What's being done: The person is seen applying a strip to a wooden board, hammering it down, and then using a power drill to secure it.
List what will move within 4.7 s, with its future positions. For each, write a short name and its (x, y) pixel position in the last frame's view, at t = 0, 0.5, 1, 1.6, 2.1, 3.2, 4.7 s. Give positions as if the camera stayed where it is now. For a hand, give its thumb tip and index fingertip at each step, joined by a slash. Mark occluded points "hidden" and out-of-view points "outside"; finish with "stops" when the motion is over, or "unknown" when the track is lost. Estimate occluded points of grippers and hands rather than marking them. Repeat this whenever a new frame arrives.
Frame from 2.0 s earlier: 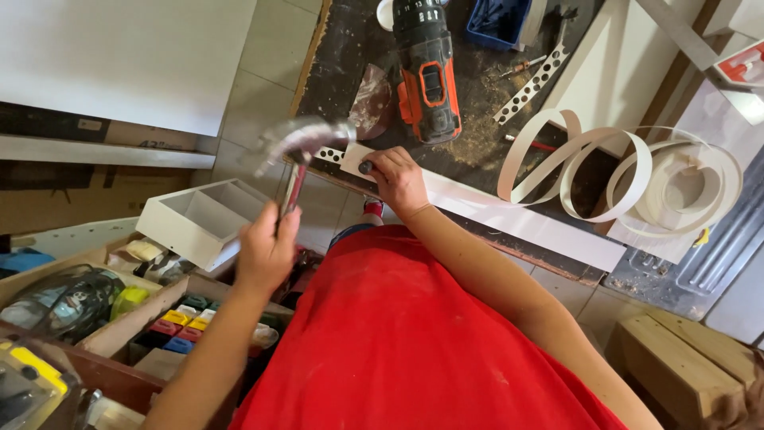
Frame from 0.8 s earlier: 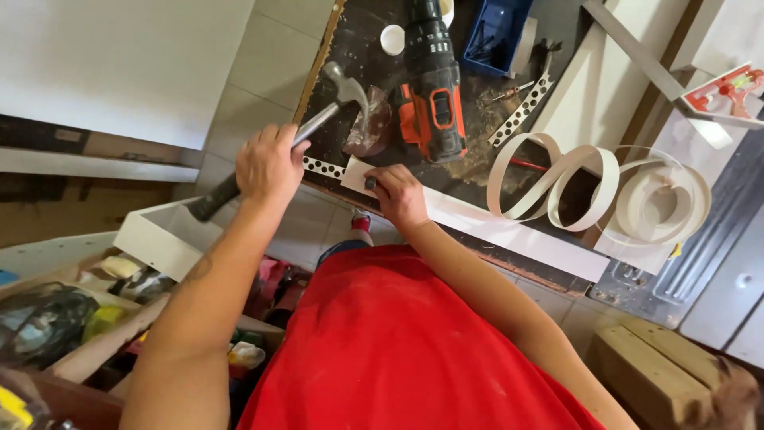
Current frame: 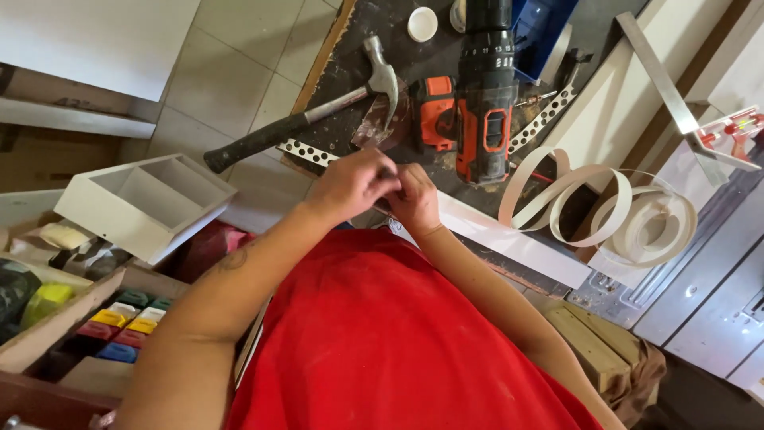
black metal hole punch: (384, 174) (346, 174) (349, 197) (365, 198) (352, 188) (352, 186) (324, 186)
curled white edge banding strip: (561, 185) (560, 186) (556, 190) (558, 190) (560, 191) (548, 194) (552, 189)
left hand: (401, 182)/(394, 171) (357, 158)/(350, 175) (353, 177)/(359, 198) (375, 186)/(368, 190) (377, 184)/(371, 195) (377, 182)/(370, 190) (346, 175)/(341, 197)
right hand: (382, 181)/(391, 175) (368, 179)/(375, 161) (380, 179)/(382, 172) (377, 191)/(377, 184) (379, 184)/(382, 181) (380, 188)/(388, 192) (394, 183)/(399, 178)

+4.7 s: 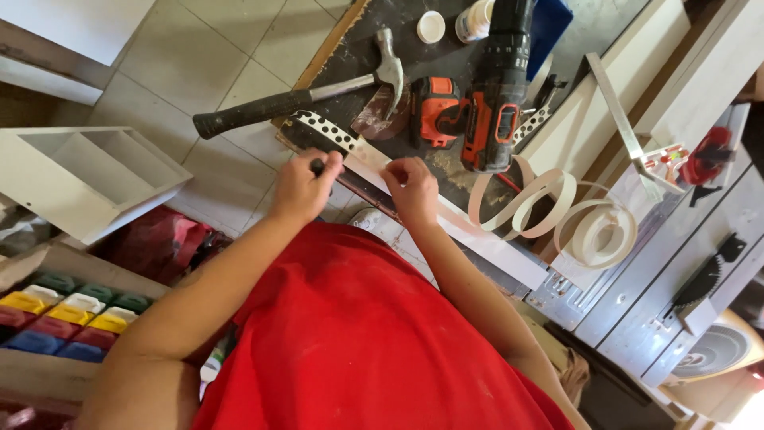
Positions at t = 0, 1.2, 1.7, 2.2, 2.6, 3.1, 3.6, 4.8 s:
claw hammer with black grip: (308, 97) (308, 97) (308, 97) (308, 97) (299, 90) (310, 210) (302, 214) (316, 115)
black metal hole punch: (319, 167) (384, 168) (395, 178) (384, 174) (376, 172) (372, 168) (371, 170) (395, 160)
curled white edge banding strip: (529, 192) (528, 210) (519, 208) (527, 208) (542, 191) (537, 194) (537, 202) (543, 201)
left hand: (344, 158)/(333, 181) (387, 169)/(386, 167) (396, 183)/(395, 173) (388, 185)/(390, 168) (316, 127)/(298, 89) (305, 233)/(284, 224) (310, 237)/(287, 224) (418, 181)/(410, 155)
right hand: (384, 175)/(390, 170) (387, 181)/(389, 175) (382, 182)/(386, 176) (366, 168)/(369, 168) (377, 168)/(374, 161) (371, 167)/(372, 161) (368, 168)/(371, 160) (384, 165)/(387, 162)

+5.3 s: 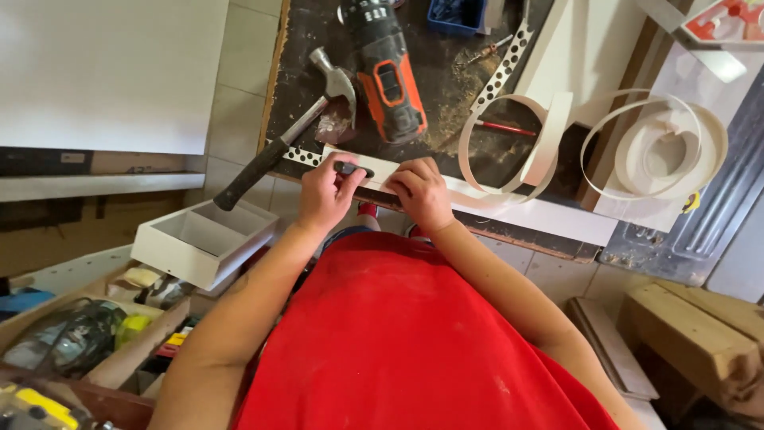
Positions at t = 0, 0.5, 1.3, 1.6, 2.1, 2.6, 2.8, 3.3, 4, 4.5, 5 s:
claw hammer with black grip: (284, 141) (284, 141) (284, 141) (284, 141) (284, 141) (284, 141) (284, 141) (284, 141) (244, 188) (279, 259) (250, 200)
black metal hole punch: (351, 170) (375, 180) (372, 180) stops
left hand: (362, 169)/(355, 164) (389, 183)/(386, 171) (384, 186)/(380, 172) (380, 187)/(376, 173) (383, 183)/(381, 170) (382, 183)/(382, 172) (381, 185)/(383, 172) (352, 183)/(338, 144) (247, 218)/(231, 209) (281, 295)/(267, 286) (257, 222)/(231, 223)
right hand: (389, 181)/(392, 179) (387, 180)/(393, 183) (384, 181)/(392, 184) (382, 180)/(389, 176) (382, 180)/(389, 178) (379, 184)/(388, 172) (368, 184)/(373, 168) (371, 180)/(369, 171) stops

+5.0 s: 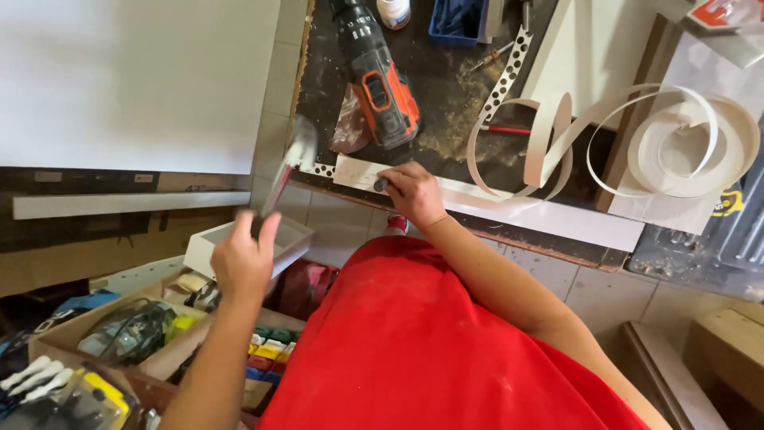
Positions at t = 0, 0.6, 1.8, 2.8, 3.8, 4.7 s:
claw hammer with black grip: (272, 201) (299, 147) (297, 145) (297, 145) (305, 268) (285, 224)
black metal hole punch: (382, 184) (413, 164) (381, 185) (394, 193) stops
left hand: (277, 220)/(256, 222) (311, 155)/(288, 152) (393, 185)/(386, 178) (320, 159)/(289, 131) (303, 294)/(308, 290) (298, 239)/(279, 243)
right hand: (384, 184)/(379, 175) (400, 169)/(395, 167) (409, 188)/(411, 182) (393, 189)/(387, 183) stops

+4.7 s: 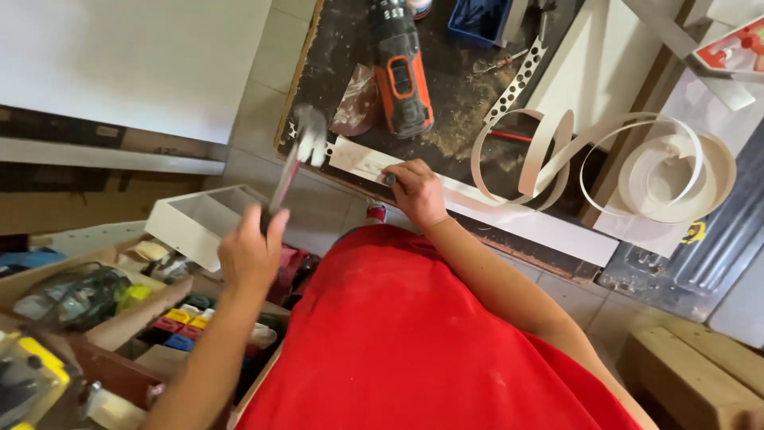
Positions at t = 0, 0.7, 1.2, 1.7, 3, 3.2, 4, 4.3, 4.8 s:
claw hammer with black grip: (277, 199) (301, 129) stops
black metal hole punch: (390, 179) (412, 165) (381, 151) (366, 147) (369, 161) (373, 159) (391, 174) (393, 181) (394, 183)
left hand: (289, 216)/(267, 218) (313, 139)/(292, 135) (399, 149)/(390, 158) (365, 134)/(368, 145) (377, 160)/(377, 160) (378, 154)/(377, 156) (406, 179)/(402, 167) (407, 185)/(404, 175) (403, 187)/(403, 174)
right hand: (390, 178)/(385, 174) (395, 169)/(393, 165) (396, 188)/(404, 158) (409, 181)/(410, 175) (398, 181)/(402, 166) (400, 182)/(405, 177) (406, 180)/(407, 178) (407, 181)/(407, 178) (394, 181)/(397, 167)

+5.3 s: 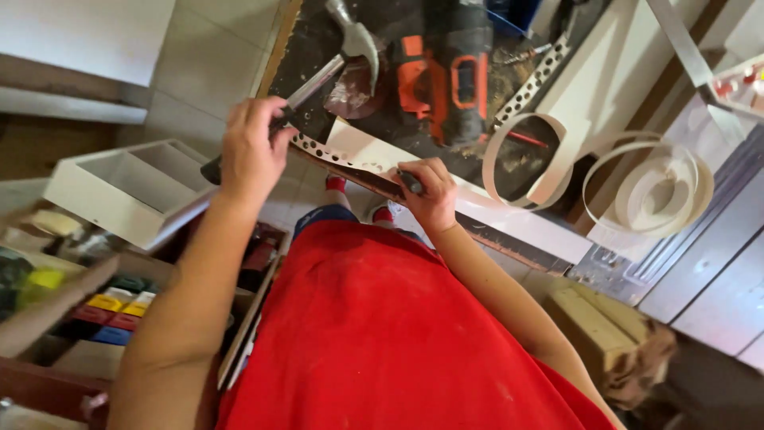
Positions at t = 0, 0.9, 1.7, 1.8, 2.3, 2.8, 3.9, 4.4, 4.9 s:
claw hammer with black grip: (288, 106) (272, 223) (335, 256) (312, 252) (276, 124) (278, 113) stops
black metal hole punch: (411, 182) (411, 183) (391, 177) (391, 177) (400, 182) (408, 187) (399, 175) stops
left hand: (299, 130)/(286, 105) (275, 250)/(262, 250) (339, 273)/(317, 263) (324, 277)/(299, 274) (291, 132)/(267, 129) (423, 196)/(422, 175) (411, 183)/(405, 169) (412, 188)/(409, 176) (411, 187)/(411, 174)
right hand: (395, 174)/(400, 166) (415, 176)/(402, 170) (392, 178)/(393, 171) (394, 177)/(394, 170) (398, 177)/(396, 169) (402, 172)/(401, 169) (424, 180)/(417, 179) (429, 179)/(417, 180) (416, 179)/(417, 180)

